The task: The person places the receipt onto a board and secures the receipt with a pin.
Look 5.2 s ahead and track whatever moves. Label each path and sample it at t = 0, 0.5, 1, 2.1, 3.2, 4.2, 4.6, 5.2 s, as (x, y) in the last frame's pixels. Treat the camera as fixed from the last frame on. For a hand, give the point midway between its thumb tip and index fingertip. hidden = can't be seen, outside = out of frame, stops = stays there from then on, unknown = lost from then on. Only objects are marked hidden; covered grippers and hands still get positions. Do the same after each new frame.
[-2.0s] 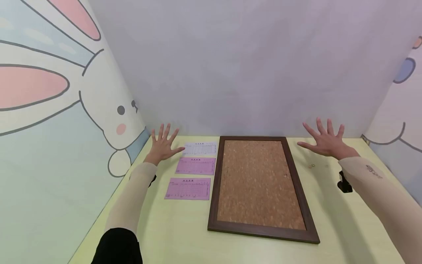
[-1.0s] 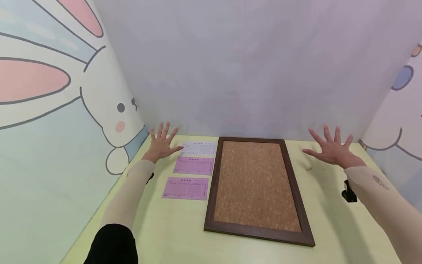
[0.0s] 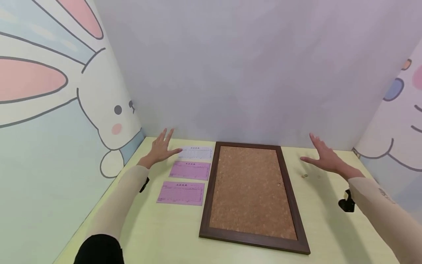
left hand: (176, 140) (178, 140) (179, 147) (181, 151) (181, 152) (181, 151) (180, 152) (176, 149)
right hand: (310, 146) (305, 149) (290, 159) (285, 167) (284, 167) (285, 167) (284, 167) (291, 161)

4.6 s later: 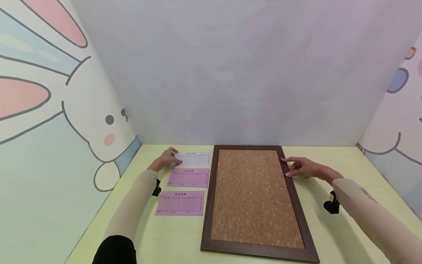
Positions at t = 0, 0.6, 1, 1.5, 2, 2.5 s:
white paper receipt: (193, 158) (192, 158) (189, 152) (186, 147) (190, 140) (194, 137)
left hand: (178, 158) (173, 155) (169, 154) (166, 152) (170, 145) (173, 142)
right hand: (287, 169) (293, 162) (287, 153) (267, 147) (253, 137) (229, 135)

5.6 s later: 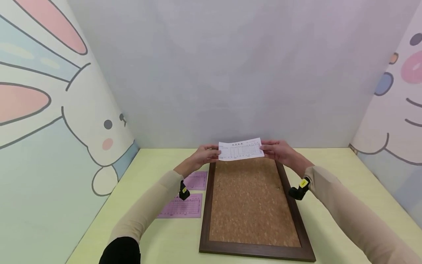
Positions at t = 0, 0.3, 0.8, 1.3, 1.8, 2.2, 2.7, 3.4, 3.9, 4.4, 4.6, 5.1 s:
white paper receipt: (241, 150) (241, 154) (243, 159) stops
small copper thumbtack: hidden hidden hidden hidden hidden hidden (302, 178) (302, 178) (301, 177) (300, 177) (296, 172) (259, 157)
left hand: (221, 151) (223, 154) (225, 158) (225, 159) (224, 159) (225, 162) (227, 163) stops
right hand: (262, 146) (261, 151) (264, 156) (262, 157) (263, 158) (268, 159) (284, 162) (304, 173) (306, 181) (304, 181) (301, 175) (263, 159)

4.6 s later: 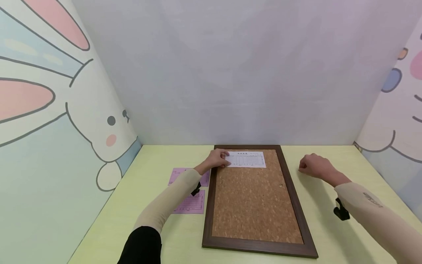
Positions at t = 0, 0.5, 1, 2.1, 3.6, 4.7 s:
small copper thumbtack: (299, 169) (262, 155) (254, 159) (253, 160) (246, 151) (247, 156)
right hand: (304, 173) (265, 157) (257, 161) (255, 162) (247, 153) (249, 158)

